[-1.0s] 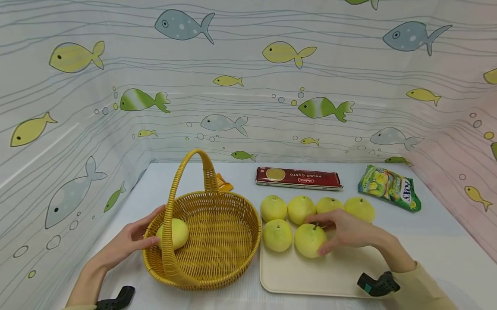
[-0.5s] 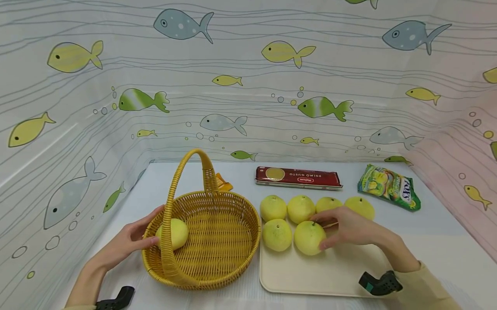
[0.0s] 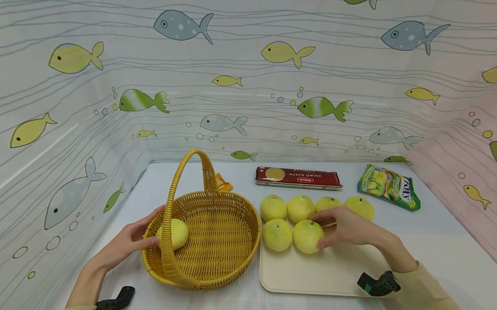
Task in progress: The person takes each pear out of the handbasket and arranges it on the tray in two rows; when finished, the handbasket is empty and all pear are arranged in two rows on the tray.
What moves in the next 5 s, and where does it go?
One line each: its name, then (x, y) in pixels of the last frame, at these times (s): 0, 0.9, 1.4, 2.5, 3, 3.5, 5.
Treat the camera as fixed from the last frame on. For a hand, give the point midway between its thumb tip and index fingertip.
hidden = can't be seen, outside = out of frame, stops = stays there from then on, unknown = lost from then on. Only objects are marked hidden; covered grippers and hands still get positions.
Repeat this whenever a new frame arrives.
right hand: (309, 234) (308, 233) (309, 233) (313, 212) (307, 209) (280, 205) (189, 213)

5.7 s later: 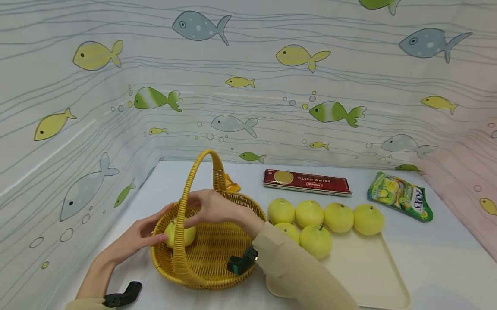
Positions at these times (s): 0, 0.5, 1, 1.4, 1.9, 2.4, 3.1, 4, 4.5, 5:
yellow-green pear: (180, 233) (180, 233) (180, 233) (181, 233) (181, 235) (183, 233) (187, 226) (207, 223) (216, 225) (225, 229)
right hand: (175, 218) (174, 223) (175, 232) (176, 232) (176, 235) (176, 233) (180, 222) (200, 221) (211, 224) (220, 228)

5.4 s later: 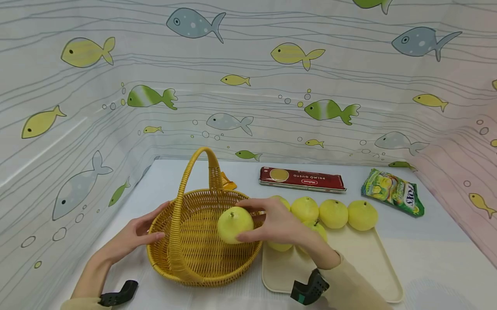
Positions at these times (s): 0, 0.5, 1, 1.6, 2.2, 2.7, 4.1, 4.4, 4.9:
yellow-green pear: (235, 226) (255, 222) (274, 217) (302, 208) (323, 204) (339, 205) (347, 230) (346, 239) (346, 246)
right hand: (230, 224) (252, 220) (274, 213) (303, 203) (324, 200) (341, 200) (347, 225) (345, 234) (344, 240)

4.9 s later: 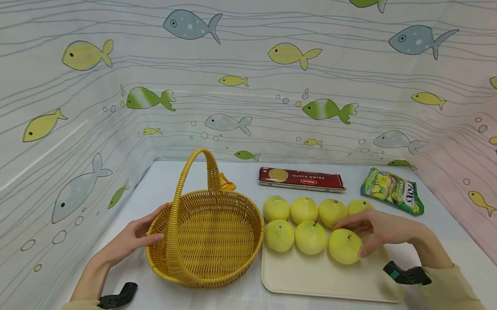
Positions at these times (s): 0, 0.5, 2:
right hand: (343, 240) (346, 243) (375, 225)

